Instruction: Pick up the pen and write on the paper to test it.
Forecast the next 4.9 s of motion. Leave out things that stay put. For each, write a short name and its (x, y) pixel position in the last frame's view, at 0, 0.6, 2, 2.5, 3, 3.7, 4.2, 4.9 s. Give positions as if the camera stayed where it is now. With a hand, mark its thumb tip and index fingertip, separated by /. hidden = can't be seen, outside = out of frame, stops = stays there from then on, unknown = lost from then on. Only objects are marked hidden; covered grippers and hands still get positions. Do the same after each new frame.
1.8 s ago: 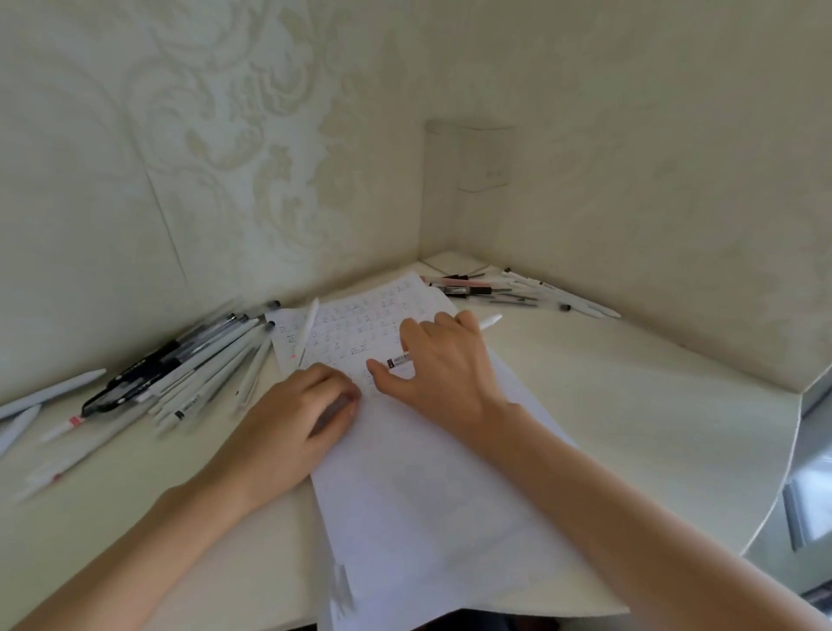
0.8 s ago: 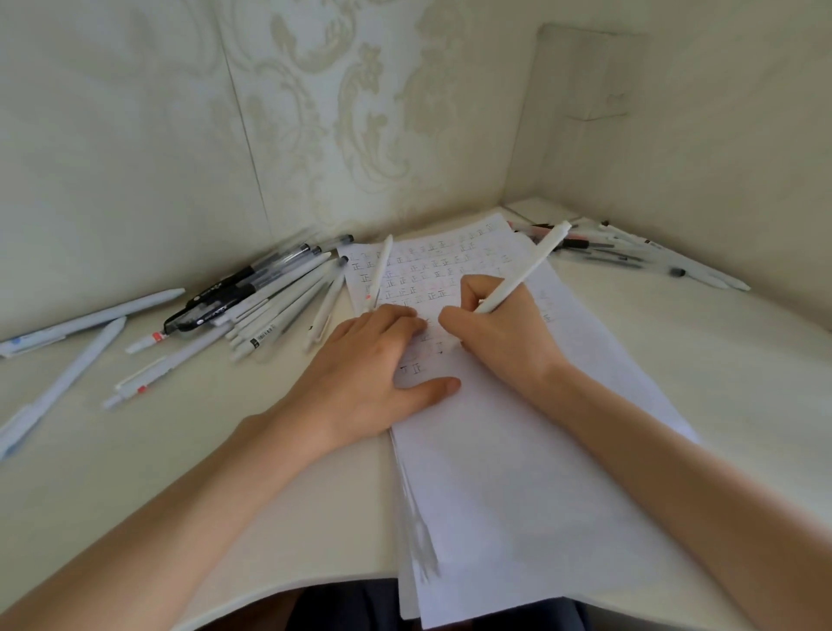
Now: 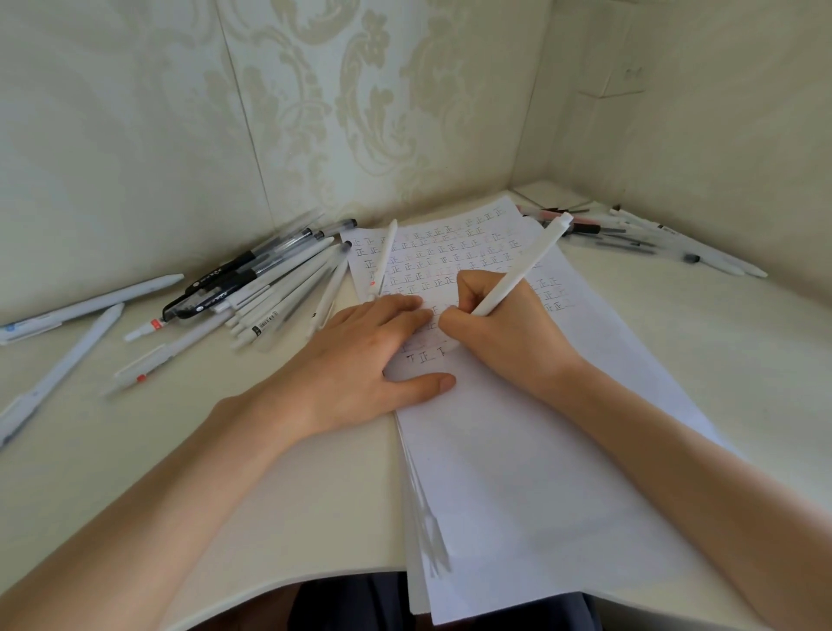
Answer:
white retractable pen: (515, 275) (510, 280) (483, 296) (334, 258) (366, 281) stops
black-grip pen with white end: hidden hidden hidden hidden (570, 230) (561, 243) (464, 245) (518, 285)
left hand: (453, 382)/(442, 301) (453, 382)/(444, 303) (467, 372)/(479, 335) (332, 289)/(322, 274) (498, 352)/(494, 302) (488, 309)/(459, 286) (424, 262)/(421, 268) (488, 313)/(461, 316)
right hand: (444, 312)/(484, 315) (440, 322)/(477, 322) (465, 266)/(453, 238) (511, 254)/(491, 241) (592, 229)/(581, 211) (529, 241)/(517, 218) (500, 273)/(491, 242) (495, 290)/(494, 295)

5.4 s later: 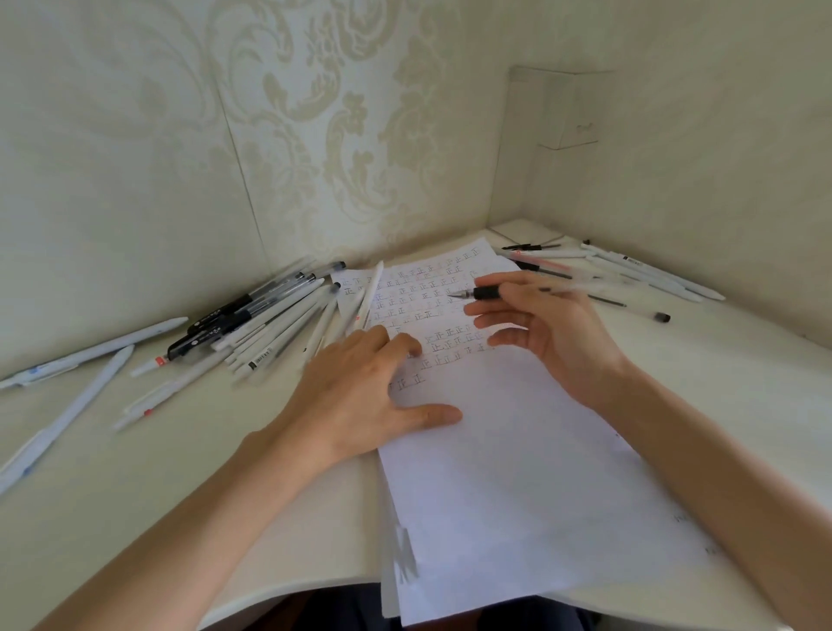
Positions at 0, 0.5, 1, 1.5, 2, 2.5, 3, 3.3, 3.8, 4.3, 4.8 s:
black-grip pen with white end: (514, 291) (500, 304) (493, 309) (494, 308) (492, 307) (514, 294) (484, 308) (472, 310) (260, 294) (273, 298) (273, 298)
clear pen with black end: (611, 303) (611, 303) (611, 303) (611, 303) (611, 303) (611, 303) (611, 303) (611, 303) (611, 303) (593, 291) (568, 254)
left hand: (465, 419)/(430, 344) (451, 390)/(427, 344) (451, 386)/(426, 344) (452, 386)/(428, 342) (450, 385)/(425, 335) (406, 328)/(410, 321) (420, 336)/(428, 337) (416, 335)/(423, 338) (229, 305)/(225, 295) (485, 373)/(457, 323) (478, 337)/(447, 314)
right hand: (498, 286)/(477, 292) (449, 337)/(470, 342) (443, 337)/(463, 343) (444, 336)/(466, 345) (446, 336)/(470, 341) (484, 273)/(475, 294) (461, 282)/(470, 316) (448, 295)/(445, 322) (459, 298)/(457, 307) (609, 291)/(596, 281) (570, 240)/(569, 232)

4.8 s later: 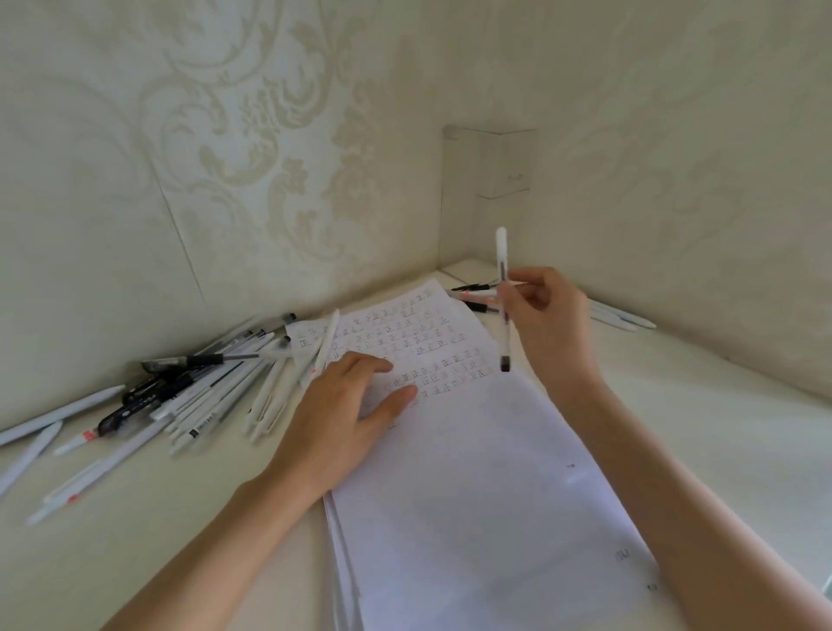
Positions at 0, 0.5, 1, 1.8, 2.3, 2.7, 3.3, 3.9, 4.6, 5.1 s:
clear pen with black end: (503, 299) (412, 371) (429, 360) (478, 330) (445, 355) (449, 354) (445, 356) (461, 342) (435, 366) (240, 294)
left hand: (422, 386)/(396, 362) (385, 369)/(377, 364) (399, 378)/(398, 359) (413, 414)/(371, 362) (401, 433)/(372, 392) (401, 433)/(377, 390) (402, 433)/(376, 391) (361, 392)/(358, 375) (376, 407)/(378, 403) (201, 337)/(200, 340)
right hand: (505, 285)/(504, 277) (436, 375)/(432, 377) (413, 351)/(437, 359) (442, 322)/(425, 336) (404, 377)/(430, 386) (408, 379)/(429, 383) (406, 381)/(429, 387) (402, 335)/(436, 369) (400, 354)/(401, 390) (421, 316)/(400, 334)

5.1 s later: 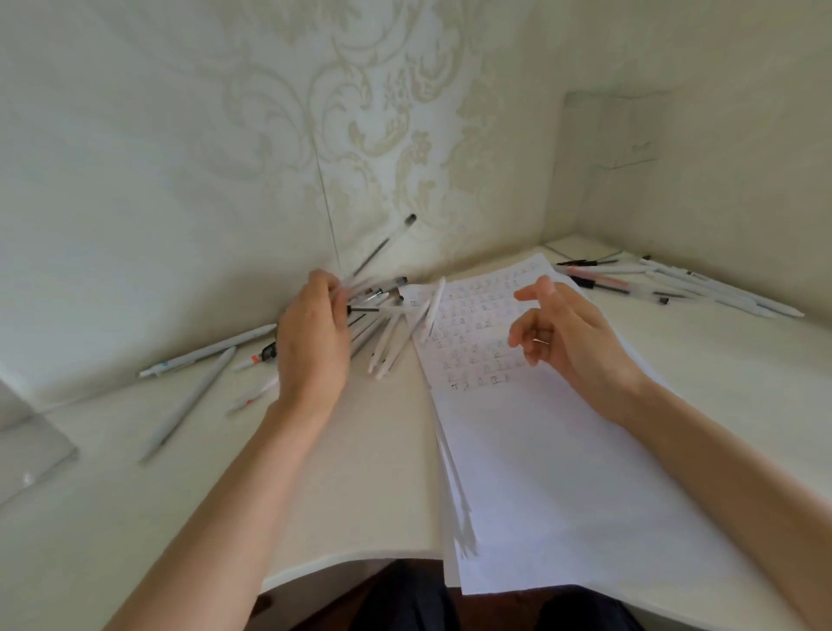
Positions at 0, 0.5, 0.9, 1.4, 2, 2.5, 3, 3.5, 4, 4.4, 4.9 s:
clear pen with black end: (374, 252) (350, 301) hidden hidden hidden hidden hidden hidden hidden hidden hidden
black-grip pen with dark end: (614, 289) (614, 289) (614, 289) (626, 292) (513, 311) (537, 306) (578, 302) (574, 315) (576, 315) (574, 316) (583, 299)
left hand: (340, 288)/(337, 291) (506, 350)/(489, 324) (530, 381)/(515, 334) (531, 382)/(515, 335) (479, 322)/(470, 319) (507, 329)/(495, 335) (536, 389)/(501, 349) (535, 387)/(510, 346) (535, 388)/(508, 346) (534, 388)/(507, 346) (486, 342)/(484, 329)
right hand: (540, 278)/(511, 297) (636, 275)/(621, 278) (646, 306)/(658, 290) (645, 296)/(647, 301) (552, 302)/(546, 308) (506, 316)/(506, 323) (523, 327)/(545, 329) (524, 341)/(549, 342) (529, 342)/(552, 341) (525, 346)/(547, 347) (551, 269)/(530, 303)

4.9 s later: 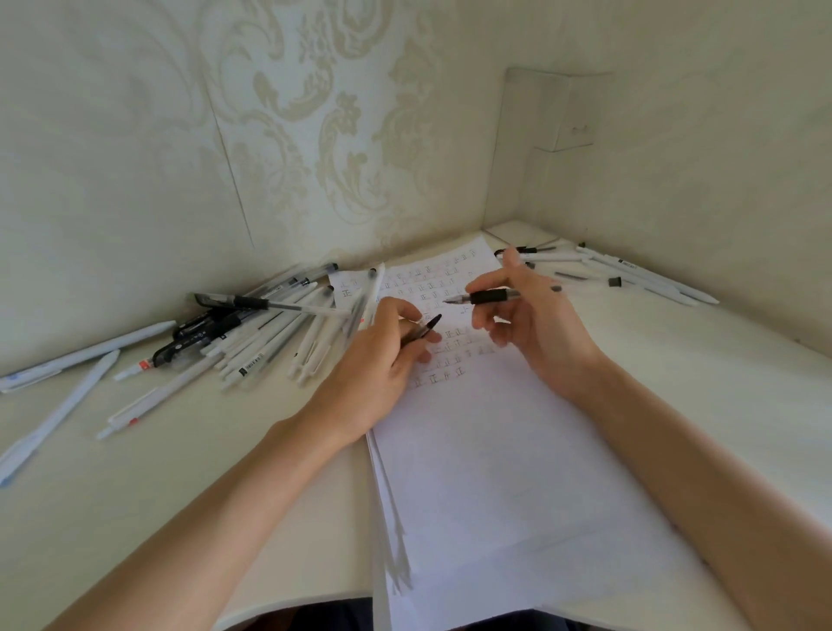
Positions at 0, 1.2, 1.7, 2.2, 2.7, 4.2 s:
black-grip pen with dark end: (526, 291) (262, 284) (276, 292) stops
pink pen with red end: hidden hidden (546, 279) (493, 229) (423, 312) (532, 279)
left hand: (424, 337)/(421, 324) (216, 291)/(217, 286) (474, 394)/(460, 330) (441, 321)/(423, 296) (402, 279)/(419, 299) (456, 348)/(419, 308)
right hand: (493, 257)/(471, 295) (510, 239)/(480, 270) (579, 293)/(571, 276) (532, 254)/(534, 253) (431, 332)/(435, 333) (510, 272)/(487, 281)

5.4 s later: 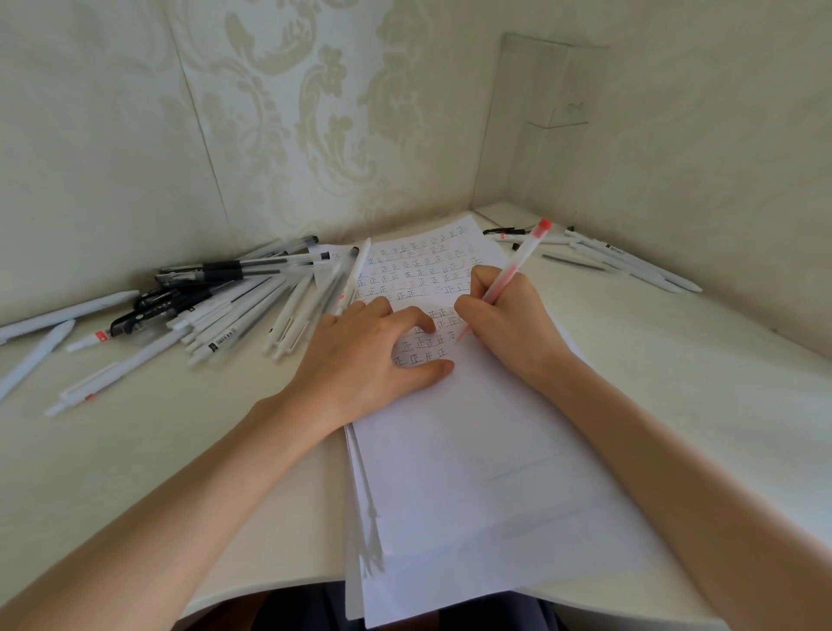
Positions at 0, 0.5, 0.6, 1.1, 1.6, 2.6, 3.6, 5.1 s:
pink pen with red end: (504, 277) (503, 277) (500, 280) (513, 273) (521, 265) (497, 274) outside hidden
clear capped pen with black end: (569, 261) (569, 261) (569, 261) (569, 261) (569, 261) (569, 261) (569, 261) (518, 264)
left hand: (456, 359)/(440, 322) (389, 322)/(401, 303) (388, 323)/(396, 299) (415, 323)/(409, 317) (439, 322)/(436, 315) (436, 313)/(434, 314) outside (437, 324)/(423, 293)
right hand: (461, 305)/(487, 307) (463, 302)/(488, 306) (459, 307)/(485, 310) (456, 289)/(488, 305) (449, 251)/(485, 285) (436, 265)/(475, 298) outside (513, 268)/(499, 261)

